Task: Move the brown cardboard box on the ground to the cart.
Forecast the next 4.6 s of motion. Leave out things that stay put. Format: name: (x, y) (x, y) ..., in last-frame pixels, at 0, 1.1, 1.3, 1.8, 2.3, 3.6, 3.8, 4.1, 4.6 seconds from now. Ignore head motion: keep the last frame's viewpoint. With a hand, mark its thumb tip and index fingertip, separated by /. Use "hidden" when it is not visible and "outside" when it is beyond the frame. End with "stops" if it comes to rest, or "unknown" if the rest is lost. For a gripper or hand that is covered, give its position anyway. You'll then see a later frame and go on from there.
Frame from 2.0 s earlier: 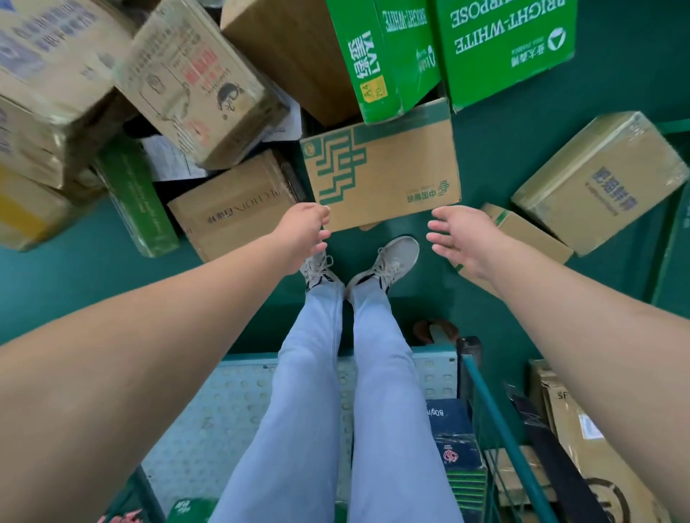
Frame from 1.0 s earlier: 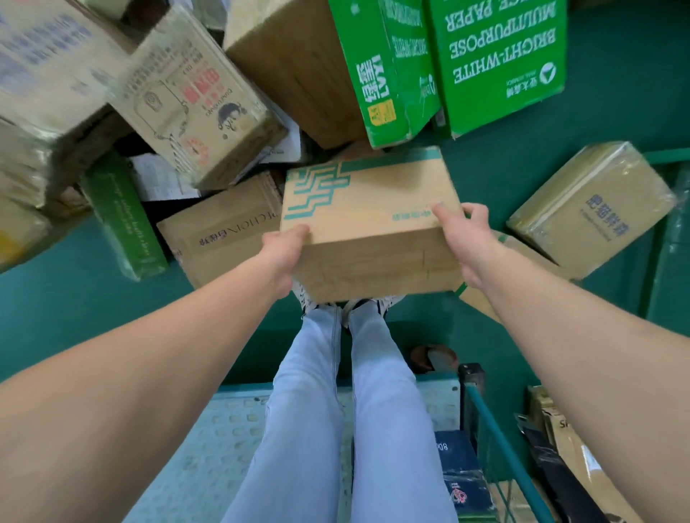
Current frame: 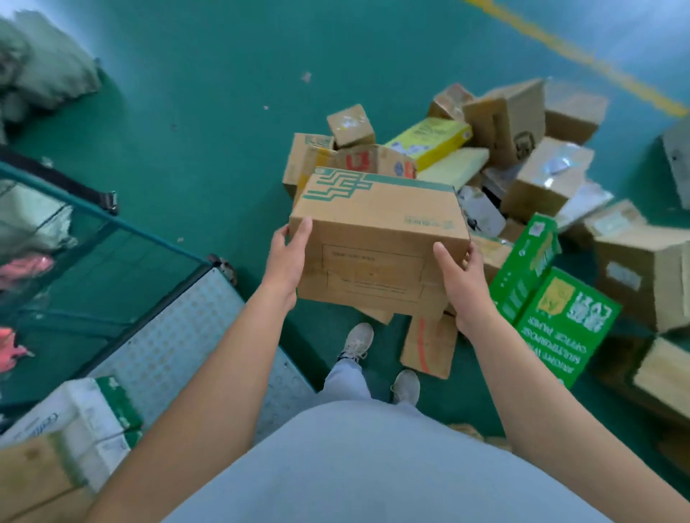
brown cardboard box with green pattern: (377, 239) (131, 331) (87, 339) outside outside outside outside outside outside
left hand: (308, 213)/(297, 225) (55, 379)/(55, 390) (17, 391)/(23, 402) outside outside outside outside outside outside
right hand: (439, 240)/(469, 238) (158, 291)/(167, 248) (111, 293)/(116, 253) (22, 343)/(45, 308) outside/(16, 343) outside outside outside outside

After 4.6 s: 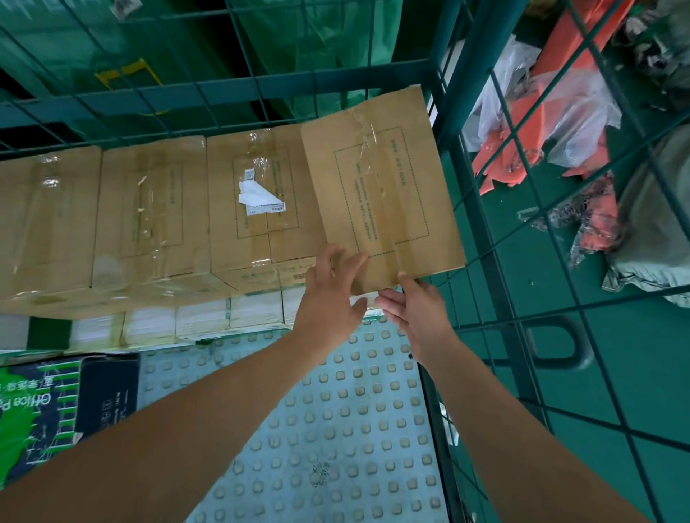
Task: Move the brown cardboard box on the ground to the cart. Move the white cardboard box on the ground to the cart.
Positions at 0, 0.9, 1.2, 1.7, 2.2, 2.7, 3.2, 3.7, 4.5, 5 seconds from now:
brown cardboard box with green pattern: (382, 189) (377, 212) (384, 214) (374, 191) (375, 191) (374, 204) (374, 204) (374, 204) hidden hidden
left hand: (362, 298)/(362, 254) (352, 270)/(342, 283) (360, 273)/(351, 284) (361, 261)/(357, 264) (351, 289)/(345, 240) (325, 362)/(316, 328) outside unknown
right hand: (400, 276)/(401, 279) (440, 262)/(455, 268) (440, 266)/(452, 268) (392, 242)/(387, 252) (388, 239)/(385, 262) (360, 343)/(350, 353) outside unknown

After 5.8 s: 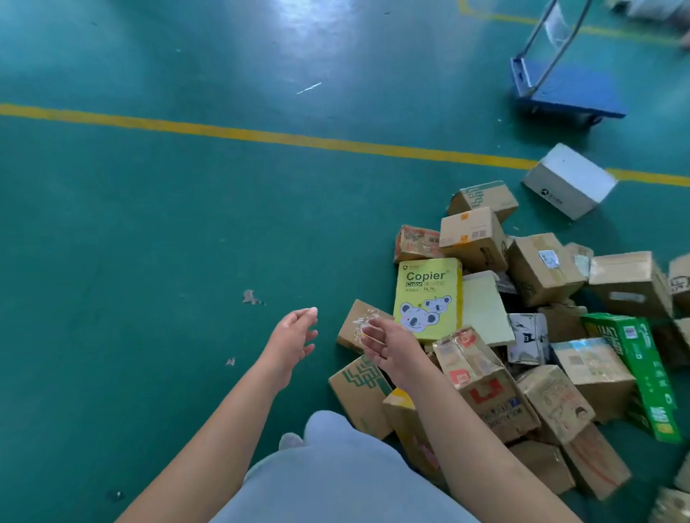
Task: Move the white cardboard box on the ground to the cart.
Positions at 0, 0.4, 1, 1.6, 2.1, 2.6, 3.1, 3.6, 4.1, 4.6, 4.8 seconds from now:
left hand: (315, 310)/(318, 315) (332, 223)/(333, 229) (411, 77)/(409, 89) (458, 8)/(457, 18) (508, 4)/(505, 14) outside/(581, 9) (636, 30)/(631, 38) (623, 88)/(612, 96) (566, 146)/(557, 149) (554, 163)/(540, 165) (559, 152)/(545, 154)
right hand: (374, 321)/(367, 326) (381, 243)/(373, 248) (452, 109)/(443, 114) (480, 42)/(473, 46) (524, 35)/(518, 36) (600, 29)/(594, 29) (643, 47)/(638, 49) (633, 109)/(631, 108) (597, 171)/(592, 179) (598, 192)/(599, 203) (598, 189)/(596, 201)

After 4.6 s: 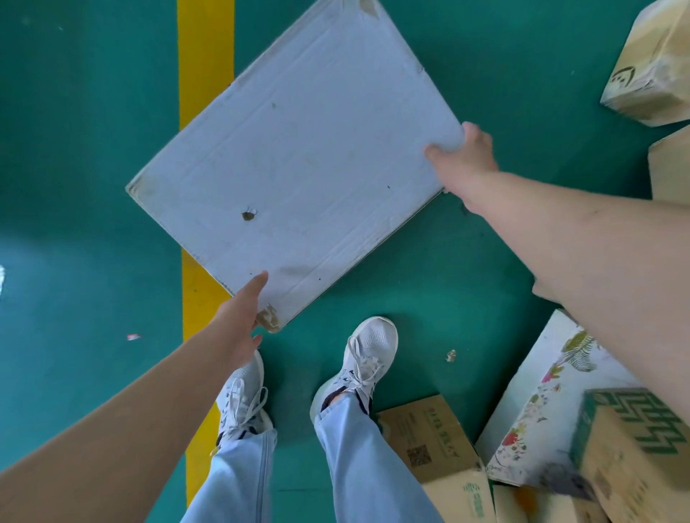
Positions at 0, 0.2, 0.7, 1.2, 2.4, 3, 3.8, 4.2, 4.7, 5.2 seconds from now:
white Asia Symbol cardboard box: (300, 162) (301, 175) (365, 336) hidden hidden hidden hidden hidden outside outside
left hand: (266, 272)/(255, 292) (230, 286)/(220, 305) (123, 247)/(134, 259) unknown
right hand: (429, 143)/(454, 132) (450, 172)/(470, 171) (665, 301)/(602, 317) unknown

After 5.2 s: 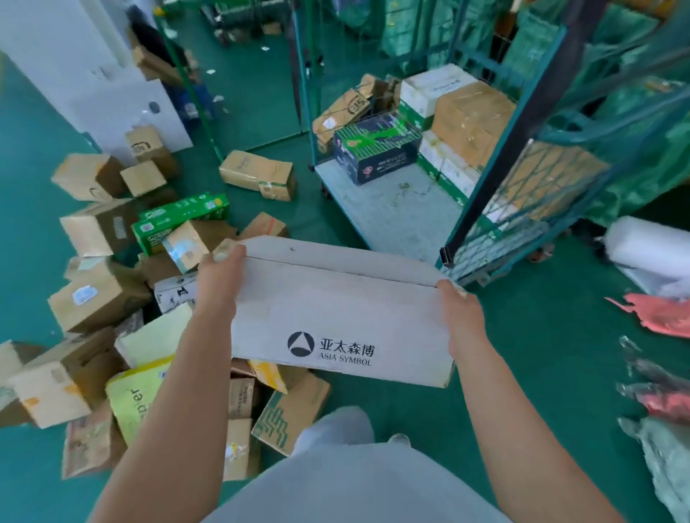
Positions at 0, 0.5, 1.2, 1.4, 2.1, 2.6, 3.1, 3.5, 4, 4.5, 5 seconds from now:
white Asia Symbol cardboard box: (341, 311) (328, 273) (362, 223) (367, 218) (397, 211) (403, 228) (402, 226) (407, 213) stops
left hand: (238, 244)/(220, 252) (241, 203)/(222, 219) (298, 128)/(283, 145) (315, 118)/(302, 132) (360, 150)/(356, 157) (374, 185)/(364, 190) (370, 180)/(362, 185) (373, 171)/(367, 176) (379, 161)/(379, 165) (362, 104)/(363, 110) (301, 105)/(303, 110)
right hand: (441, 280)/(448, 291) (397, 190)/(397, 202) (403, 125)/(414, 143) (413, 127)/(422, 144) (435, 135)/(445, 138) (420, 176)/(437, 177) (424, 182)/(431, 190) (422, 174)/(431, 182) (407, 164)/(412, 172) (388, 104)/(385, 110) (325, 100)/(324, 102)

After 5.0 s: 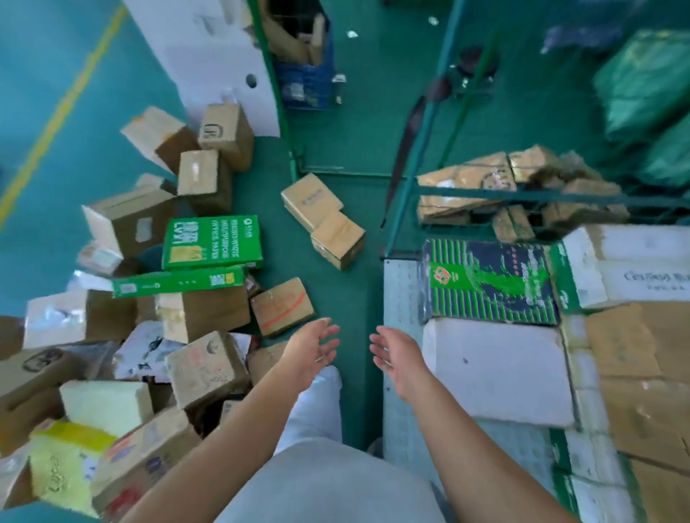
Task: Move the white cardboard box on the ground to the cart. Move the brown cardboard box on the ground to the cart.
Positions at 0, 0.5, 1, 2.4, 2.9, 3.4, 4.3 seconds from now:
left hand: (329, 322)/(333, 321) (218, 237)/(225, 238) (170, 213)/(180, 216) (165, 55)/(171, 63) (145, 53)/(154, 61) (147, 66)/(154, 73) (210, 125)/(208, 125)
right hand: (379, 330)/(374, 330) (264, 218)/(262, 221) (215, 181)/(213, 186) (204, 39)/(203, 46) (168, 38)/(170, 45) (168, 47)/(171, 55) (219, 104)/(221, 103)

